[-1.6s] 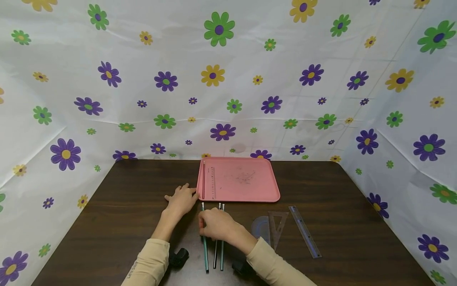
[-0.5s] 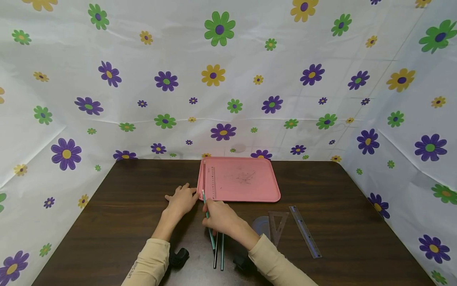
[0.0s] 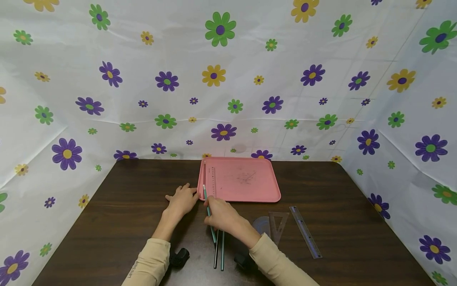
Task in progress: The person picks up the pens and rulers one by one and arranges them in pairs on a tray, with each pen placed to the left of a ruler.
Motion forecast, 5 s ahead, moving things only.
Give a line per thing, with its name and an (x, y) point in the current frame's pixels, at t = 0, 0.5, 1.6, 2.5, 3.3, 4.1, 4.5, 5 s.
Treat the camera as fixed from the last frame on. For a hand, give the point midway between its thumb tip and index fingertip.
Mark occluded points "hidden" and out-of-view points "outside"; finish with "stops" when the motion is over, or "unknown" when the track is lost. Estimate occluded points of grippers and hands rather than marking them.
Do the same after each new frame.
teal pencil: (209, 212) (210, 207) (215, 193) (221, 184) (222, 179) stops
right hand: (208, 215) (210, 212) (215, 202) (221, 194) (224, 188) stops

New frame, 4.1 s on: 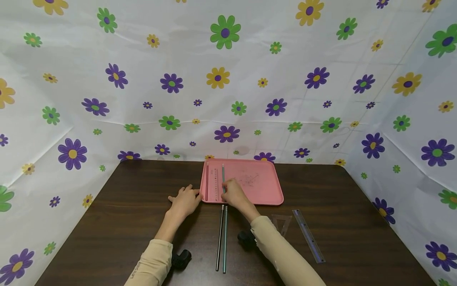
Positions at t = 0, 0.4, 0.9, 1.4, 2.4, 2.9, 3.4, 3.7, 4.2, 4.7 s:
right hand: (226, 192) (226, 191) (224, 191) (223, 190) (229, 205) (233, 217) (241, 224) (245, 227) (252, 234) (258, 239)

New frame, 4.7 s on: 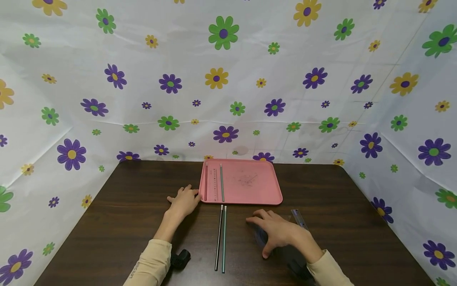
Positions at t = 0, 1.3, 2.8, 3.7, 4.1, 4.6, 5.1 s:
translucent blue protractor: (261, 235) (262, 236) (249, 221) (243, 210) (241, 204) (239, 198) (237, 194)
right hand: (256, 239) (260, 243) (249, 222) (241, 211) (239, 205) (239, 202) (237, 200)

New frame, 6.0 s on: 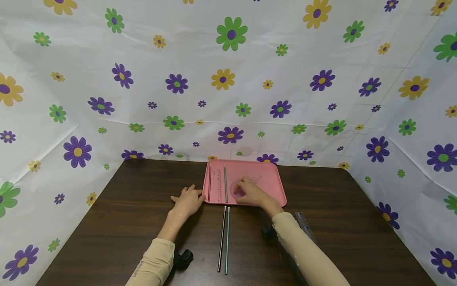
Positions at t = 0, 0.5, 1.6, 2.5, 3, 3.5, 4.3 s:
right hand: (238, 198) (236, 196) (233, 196) (224, 208) (220, 219) (219, 230) (218, 241)

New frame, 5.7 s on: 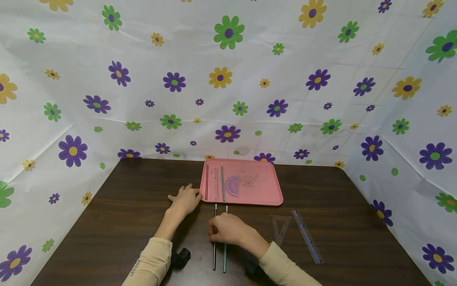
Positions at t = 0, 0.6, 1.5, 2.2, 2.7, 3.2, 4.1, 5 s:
black pencil: (215, 237) (214, 235) (215, 234) (221, 221) (226, 211) (232, 202) (242, 188) (245, 181)
right hand: (214, 241) (214, 238) (215, 236) (221, 223) (226, 215) (232, 206) (242, 194) (245, 187)

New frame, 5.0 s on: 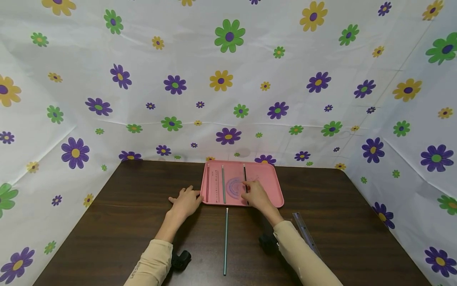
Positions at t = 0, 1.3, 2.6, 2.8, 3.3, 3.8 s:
right hand: (246, 189) (244, 191) (246, 197) (246, 201) (254, 212) (262, 217)

